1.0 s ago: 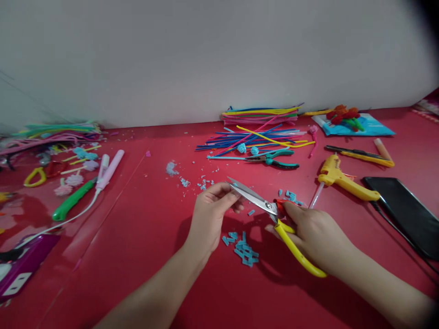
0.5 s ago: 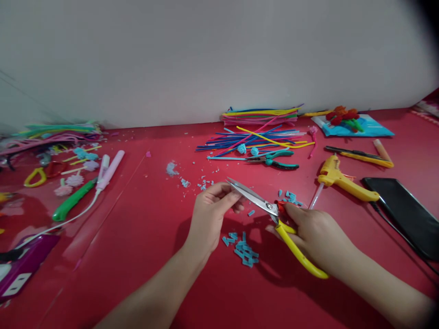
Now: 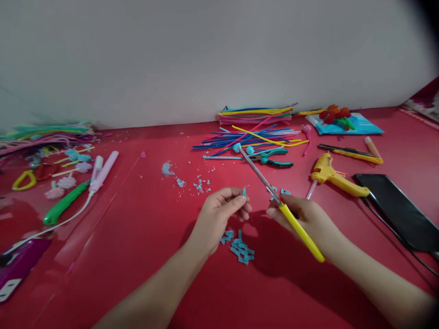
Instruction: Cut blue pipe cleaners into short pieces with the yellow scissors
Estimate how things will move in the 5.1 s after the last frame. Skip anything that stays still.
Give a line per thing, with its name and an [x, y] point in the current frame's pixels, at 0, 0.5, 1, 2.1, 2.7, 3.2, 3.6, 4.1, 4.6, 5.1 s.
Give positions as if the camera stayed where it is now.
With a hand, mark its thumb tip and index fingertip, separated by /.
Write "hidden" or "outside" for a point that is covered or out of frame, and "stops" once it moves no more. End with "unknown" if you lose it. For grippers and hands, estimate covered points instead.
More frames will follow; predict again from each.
yellow-handled scissors: [279, 201] [289, 198] [278, 205] [268, 211] [269, 211] [274, 206] [291, 202] [307, 185] [288, 192] [278, 205]
short blue pipe cleaner piece: [244, 193] [269, 218] [251, 197] [228, 183] [228, 183] [232, 184] [261, 210] hidden hidden hidden
short blue pipe cleaner piece: [247, 211] [247, 211] [247, 211] [247, 211] [247, 211] [247, 211] [247, 211] [247, 211] [248, 209] [260, 213]
left hand: [246, 198]/[250, 201] [271, 222]/[272, 228] [253, 206]/[253, 204] [233, 192]/[235, 191] [233, 191]/[235, 191] [233, 190]/[235, 189] [260, 214]/[260, 215] [246, 204]/[246, 212] [247, 213]/[248, 213] [253, 216]/[257, 219]
right hand: [269, 214]/[277, 218] [270, 215]/[275, 220] [268, 221]/[280, 218] [268, 223]/[280, 219] [268, 223]/[282, 220] [271, 217]/[284, 214] [271, 215]/[272, 215] [289, 197]/[293, 201] [292, 201]/[296, 202] [272, 214]/[275, 218]

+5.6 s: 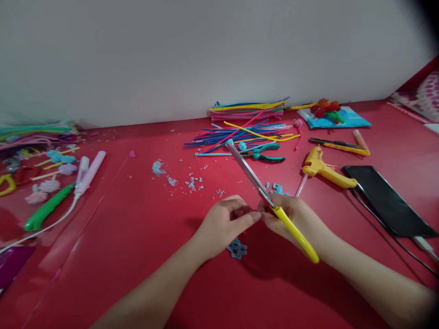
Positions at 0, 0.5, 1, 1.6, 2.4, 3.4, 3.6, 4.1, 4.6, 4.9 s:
yellow-handled scissors: [272, 204] [284, 192] [271, 204] [262, 206] [260, 206] [261, 204] [264, 199] [283, 190] [274, 203] [271, 202]
short blue pipe cleaner piece: [261, 214] [262, 207] [258, 215] [221, 183] [219, 182] [219, 181] [223, 182] [258, 215] [257, 215] [247, 200]
left hand: [258, 216]/[256, 222] [234, 198]/[230, 208] [254, 219]/[257, 221] [228, 192]/[227, 189] [221, 189]/[221, 190] [221, 187]/[220, 187] [224, 188]/[224, 188] [257, 215]/[260, 222] [259, 220]/[258, 222] [248, 206]/[245, 206]
right hand: [265, 218]/[265, 221] [270, 209]/[272, 211] [264, 217]/[264, 218] [257, 219]/[273, 212] [261, 217]/[274, 212] [262, 215]/[278, 214] [261, 211]/[274, 208] [261, 206]/[262, 213] [261, 214]/[266, 217] [258, 215]/[269, 213]

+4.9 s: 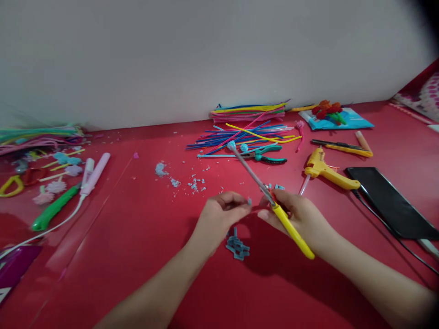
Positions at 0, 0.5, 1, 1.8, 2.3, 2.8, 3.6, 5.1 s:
yellow-handled scissors: [273, 203] [261, 207] [260, 209] [261, 209] [268, 203] [281, 199] [263, 211] [264, 210]
short blue pipe cleaner piece: [250, 201] [220, 182] [219, 181] [218, 182] [235, 187] [261, 212] [222, 181] [220, 182]
left hand: [251, 207]/[247, 207] [221, 191]/[222, 189] [220, 189]/[221, 190] [220, 187]/[222, 189] [235, 192]/[237, 194] [259, 215]/[261, 217] [225, 188]/[225, 194] [224, 187]/[223, 188]

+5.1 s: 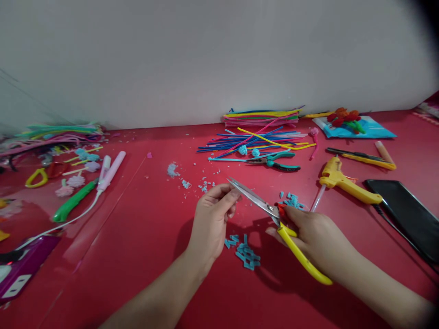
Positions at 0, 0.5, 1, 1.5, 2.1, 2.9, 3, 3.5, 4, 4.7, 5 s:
yellow-handled scissors: [277, 218] [283, 207] [302, 204] [298, 201] [304, 199] [296, 206] [296, 205] [273, 215] [274, 217] [274, 217] [277, 214]
short blue pipe cleaner piece: [235, 186] [242, 189] [273, 223] [276, 222] [274, 221] [274, 224] [271, 219] [236, 186] stops
left hand: [239, 192]/[237, 193] [244, 196]/[243, 196] [267, 226]/[272, 228] [270, 222]/[274, 227] [277, 227]/[274, 229] [275, 229]/[275, 231] [272, 223]/[271, 225] [238, 196]/[238, 195] stops
right hand: [275, 229]/[290, 230] [279, 220]/[293, 219] [280, 215]/[287, 220] [276, 217]/[281, 223] [282, 212]/[286, 224] [278, 220]/[279, 222] [278, 220]/[282, 222] [272, 228]/[285, 223] [274, 229]/[283, 221] [275, 228]/[286, 227] [275, 224]/[291, 226]

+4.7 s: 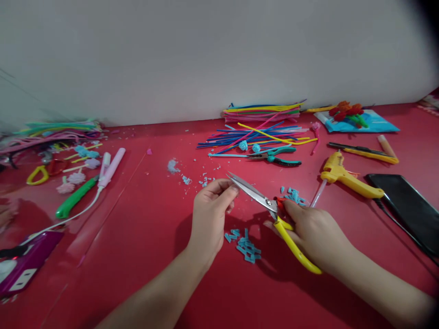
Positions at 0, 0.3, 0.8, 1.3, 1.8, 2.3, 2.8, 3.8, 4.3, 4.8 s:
yellow-handled scissors: [274, 211] [278, 209] [292, 202] [302, 183] [290, 193] [286, 204] [290, 212] [277, 206] [275, 209] [274, 210]
short blue pipe cleaner piece: [235, 181] [236, 182] [272, 217] hidden hidden hidden hidden hidden hidden hidden
short blue pipe cleaner piece: [246, 233] [246, 233] [246, 233] [246, 233] [248, 233] [264, 218] [273, 220] [239, 185] [236, 181] [235, 181]
left hand: [237, 189]/[237, 189] [237, 188]/[236, 188] [269, 217]/[274, 221] [244, 194]/[243, 204] [243, 225]/[256, 232] [259, 220]/[263, 223] [268, 221]/[268, 226] [244, 192]/[242, 192] [238, 189]/[237, 188] [236, 191]/[236, 188]
right hand: [275, 223]/[287, 221] [276, 218]/[291, 220] [277, 213]/[278, 217] [307, 191]/[310, 198] [295, 201]/[300, 202] [283, 211]/[288, 214] [279, 219]/[283, 223] [275, 220]/[289, 214] stops

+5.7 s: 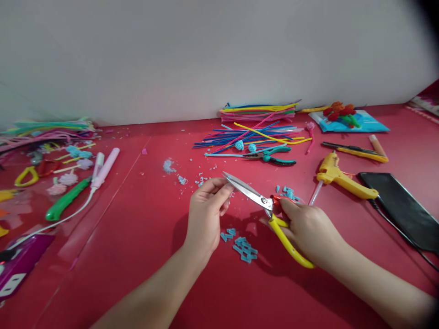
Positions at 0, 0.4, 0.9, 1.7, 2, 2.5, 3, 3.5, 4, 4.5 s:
yellow-handled scissors: [270, 208] [273, 204] [295, 196] [278, 203] [268, 207] [269, 207] [270, 207] [271, 206] [288, 202] [288, 205]
short blue pipe cleaner piece: [230, 181] [231, 181] [268, 212] [241, 186] [230, 181] [229, 180] [230, 181] [230, 181] [260, 203] [271, 219]
left hand: [233, 187]/[233, 186] [233, 187]/[234, 187] [268, 213]/[270, 221] [245, 193]/[242, 194] [232, 189]/[233, 191] [231, 188]/[233, 191] [233, 187]/[233, 191] [233, 187]/[234, 188] [259, 205]/[261, 209] [274, 225]/[270, 224]
right hand: [269, 221]/[284, 218] [271, 215]/[286, 213] [272, 209]/[274, 214] [273, 217]/[284, 213] [269, 219]/[279, 213] [270, 220]/[281, 215] [270, 221]/[283, 217] [271, 219]/[286, 217] [273, 211]/[274, 210] [275, 217]/[281, 220]

